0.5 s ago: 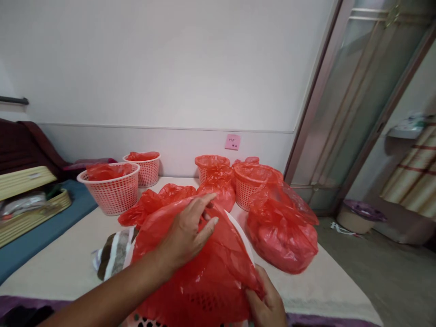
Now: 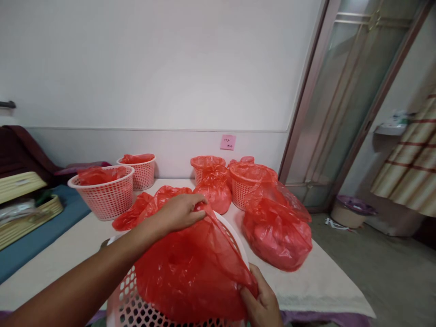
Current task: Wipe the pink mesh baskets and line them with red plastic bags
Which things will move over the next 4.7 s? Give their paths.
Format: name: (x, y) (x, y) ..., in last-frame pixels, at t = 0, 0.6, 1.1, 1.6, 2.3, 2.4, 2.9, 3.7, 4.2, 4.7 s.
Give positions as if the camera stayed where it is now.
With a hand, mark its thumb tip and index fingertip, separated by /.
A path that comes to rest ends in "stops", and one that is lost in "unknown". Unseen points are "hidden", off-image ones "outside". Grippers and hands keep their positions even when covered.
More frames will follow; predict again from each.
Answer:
pink mesh basket: (181, 275) (182, 271) (185, 267) (185, 266) (185, 265) (178, 264) (165, 262) (166, 262) (178, 275) (184, 268)
red plastic bag: (193, 266) (195, 260) (198, 256) (199, 257) (195, 262) (189, 261) (176, 258) (175, 256) (191, 266) (198, 262)
left hand: (204, 211)/(208, 207) (208, 200)/(197, 205) (207, 197)/(202, 203) (205, 195)/(200, 200) (209, 196)/(206, 201) (207, 198)/(204, 200) (187, 209)/(189, 211) (179, 207)/(189, 206) (201, 215)/(211, 212) (179, 213)/(191, 197)
right hand: (240, 282)/(235, 265) (245, 272)/(248, 255) (254, 260)/(247, 255) (248, 259)/(244, 267) (240, 254)/(240, 240) (236, 256)/(234, 243) (226, 270)/(222, 257) (222, 267)/(219, 264) (224, 233)/(220, 219) (224, 222)/(216, 215)

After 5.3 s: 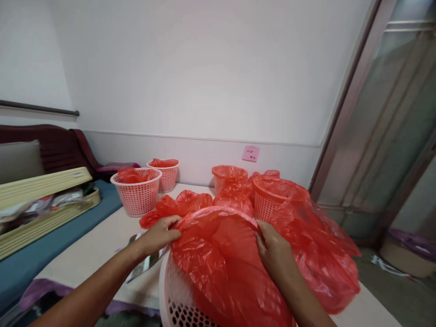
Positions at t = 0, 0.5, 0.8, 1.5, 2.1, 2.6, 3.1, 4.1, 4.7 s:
pink mesh basket: (221, 274) (223, 271) (219, 271) (219, 269) (214, 269) (211, 272) (220, 268) (226, 261) (227, 250)
red plastic bag: (230, 266) (229, 263) (227, 263) (223, 263) (216, 266) (211, 269) (220, 264) (229, 258) (229, 247)
left hand: (179, 234)/(187, 229) (175, 209)/(178, 213) (190, 220)/(186, 216) (179, 229)/(179, 217) (170, 227)/(167, 236) (162, 234)/(160, 244) (176, 249)/(172, 258) (178, 243)/(177, 247) (185, 250)/(183, 254)
right hand: (258, 232)/(252, 225) (259, 230)/(254, 224) (256, 230)/(252, 222) (252, 228)/(248, 223) (250, 228)/(247, 222) (249, 228)/(245, 220) (253, 224)/(251, 220) (258, 222)/(258, 219) (256, 220)/(255, 219)

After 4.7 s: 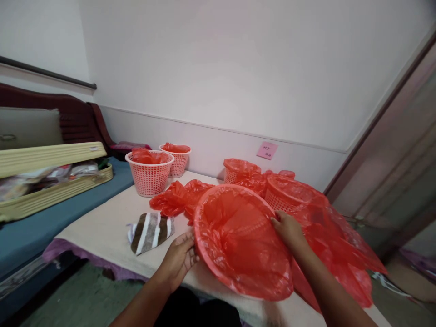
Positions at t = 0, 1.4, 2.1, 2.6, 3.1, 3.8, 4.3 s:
pink mesh basket: (240, 243) (232, 232) (234, 229) (243, 241) (253, 254) stops
red plastic bag: (243, 241) (235, 227) (235, 226) (248, 238) (262, 251) (258, 253) (256, 251)
left hand: (200, 236)/(197, 240) (198, 238)/(197, 241) (217, 249)/(211, 254) (211, 252)/(205, 259) (209, 252)/(203, 251) (214, 244)/(212, 246) (211, 244)/(207, 250)

